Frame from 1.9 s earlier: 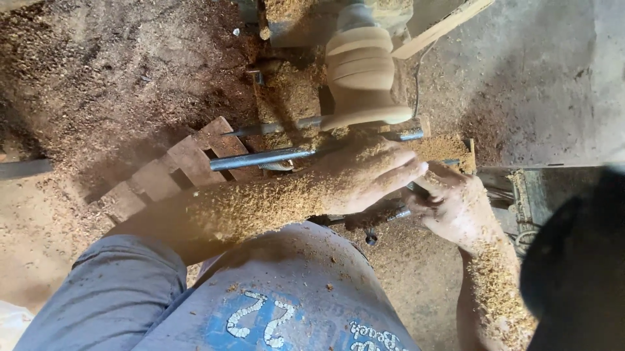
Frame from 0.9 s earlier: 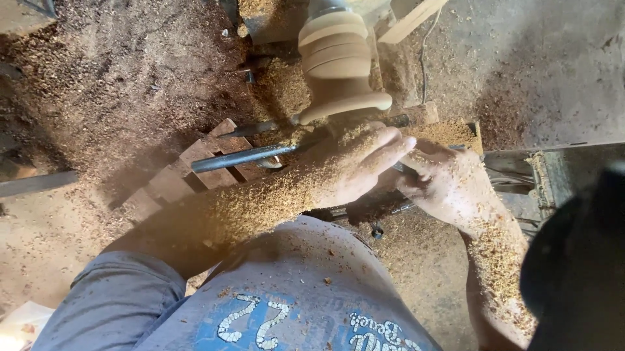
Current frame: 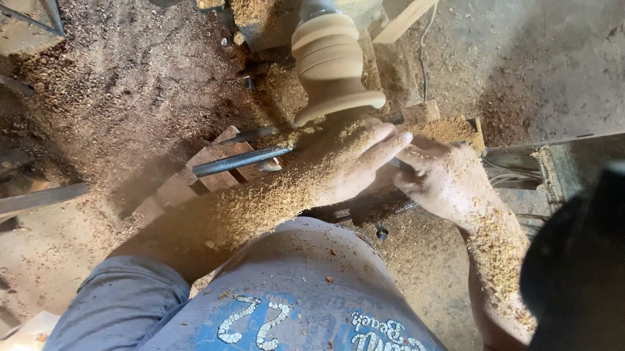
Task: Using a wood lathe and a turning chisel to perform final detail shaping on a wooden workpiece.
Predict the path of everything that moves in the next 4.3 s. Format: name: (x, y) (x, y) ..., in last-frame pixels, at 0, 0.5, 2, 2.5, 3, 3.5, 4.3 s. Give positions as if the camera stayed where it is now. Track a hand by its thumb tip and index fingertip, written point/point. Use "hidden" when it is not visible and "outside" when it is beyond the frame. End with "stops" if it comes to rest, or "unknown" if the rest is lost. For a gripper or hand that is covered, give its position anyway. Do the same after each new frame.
flat steel turning chisel with black grip: (395, 162) (388, 171) hidden hidden (307, 220) (339, 243) (338, 177)
left hand: (369, 148)/(407, 130) (366, 165)/(395, 150) (336, 187)/(369, 182) (324, 197)/(353, 191) (306, 209)/(316, 212) (257, 232)/(261, 207) (303, 156)/(323, 170)
right hand: (403, 177)/(393, 164) (391, 191)/(389, 176) (342, 210)/(341, 202) (332, 215)/(330, 210) (321, 231)/(317, 229) (351, 276)/(353, 252) (361, 207)/(346, 178)

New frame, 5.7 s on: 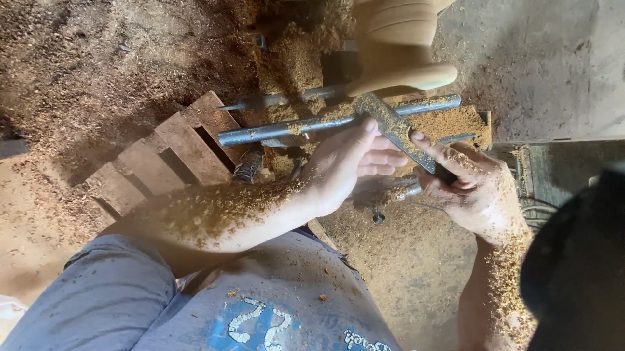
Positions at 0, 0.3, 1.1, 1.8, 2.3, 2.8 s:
flat steel turning chisel with black grip: (406, 139) (403, 142) (389, 149) (373, 156) (360, 163) (338, 166)
left hand: (372, 126)/(393, 140) (369, 127)/(389, 141) (362, 127)/(380, 145) (350, 118)/(361, 156) (342, 125)/(352, 155) (320, 152)/(325, 176)
right hand: (425, 173)/(421, 138) (423, 176)/(416, 143) (395, 188)/(405, 152) (376, 192)/(374, 172) (350, 203)/(373, 168) (319, 212)/(351, 177)

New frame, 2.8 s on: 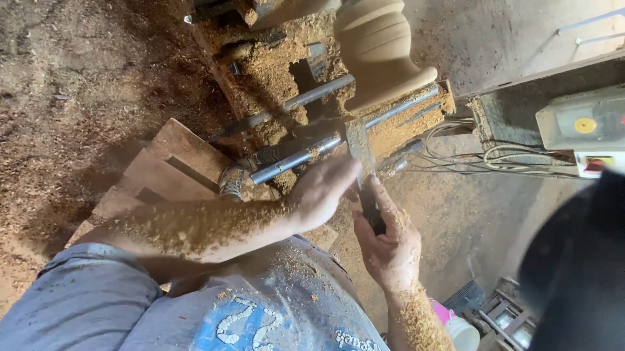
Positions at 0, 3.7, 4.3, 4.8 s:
flat steel turning chisel with black grip: (365, 175) (456, 234) (369, 230) (370, 193)
left hand: (351, 169)/(352, 185) (439, 253)/(432, 237) (367, 260)/(370, 260) (377, 232)/(378, 217)
right hand: (359, 217)/(380, 183) (520, 250)/(516, 250) (435, 227)/(415, 230) (375, 204)/(358, 217)

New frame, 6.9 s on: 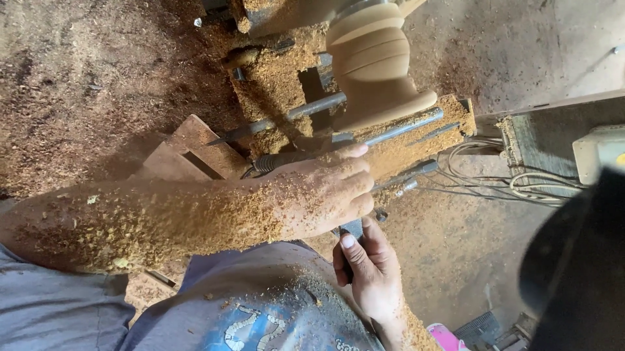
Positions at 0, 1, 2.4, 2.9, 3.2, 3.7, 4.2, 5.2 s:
flat steel turning chisel with black grip: (351, 226) (379, 214) (340, 221) (320, 227) (338, 224) (364, 248) (335, 268) (339, 226)
left hand: (358, 202)/(362, 200) (375, 190)/(384, 189) (332, 183)/(349, 188) (302, 200)/(342, 207) (331, 277)/(324, 277) (359, 305)/(363, 277) (335, 307)/(343, 281) (348, 261)/(353, 246)
right hand: (345, 237)/(339, 213) (379, 234)/(375, 211) (333, 238)/(332, 210) (311, 242)/(309, 221) (330, 265)/(326, 246) (359, 284)/(353, 261) (345, 241)/(338, 257) (352, 179)/(342, 199)

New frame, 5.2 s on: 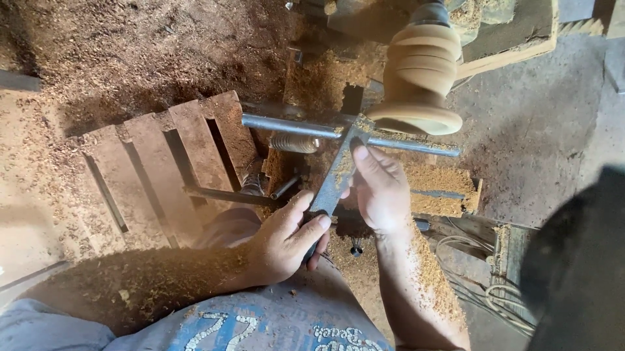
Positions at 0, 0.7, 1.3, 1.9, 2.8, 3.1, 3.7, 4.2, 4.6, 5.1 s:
flat steel turning chisel with black grip: (333, 185) (332, 183) (316, 174) (300, 157) (312, 168) (320, 180) (345, 195) (347, 196) (338, 190) (324, 180)
left hand: (327, 217)/(335, 210) (322, 213)/(333, 209) (300, 196)/(306, 202) (274, 177)/(280, 164) (296, 195)/(294, 179) (313, 206)/(316, 200) (345, 223)/(351, 207) (350, 226)/(362, 210) (335, 218)/(347, 198) (315, 202)/(327, 205)
right hand: (365, 147)/(346, 166) (362, 149)/(343, 160) (354, 147)/(336, 166) (343, 129)/(320, 160) (345, 135)/(329, 167) (354, 141)/(340, 175) (364, 147)/(358, 180) (368, 144)/(368, 183) (367, 150)/(356, 189) (355, 144)/(344, 179)

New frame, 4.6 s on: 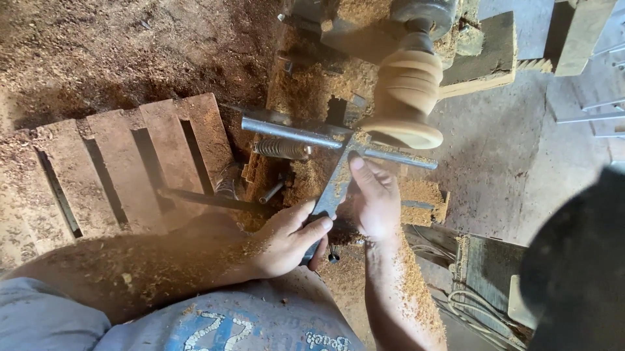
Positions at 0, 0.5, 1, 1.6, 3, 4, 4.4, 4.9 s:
flat steel turning chisel with black grip: (333, 193) (321, 183) (307, 168) (296, 155) (312, 169) (342, 201) (280, 238) (258, 250)
left hand: (330, 219)/(340, 202) (314, 203)/(322, 207) (299, 185)/(300, 185) (283, 168)/(284, 167) (308, 190)/(301, 199) (341, 231)/(338, 239) (273, 258)/(268, 253) (254, 268)/(228, 272)
right hand: (362, 156)/(350, 192) (351, 151)/(338, 183) (345, 143)/(325, 173) (339, 131)/(313, 159) (345, 141)/(325, 167) (369, 167)/(355, 201) (357, 252)/(338, 234) (417, 146)/(440, 135)

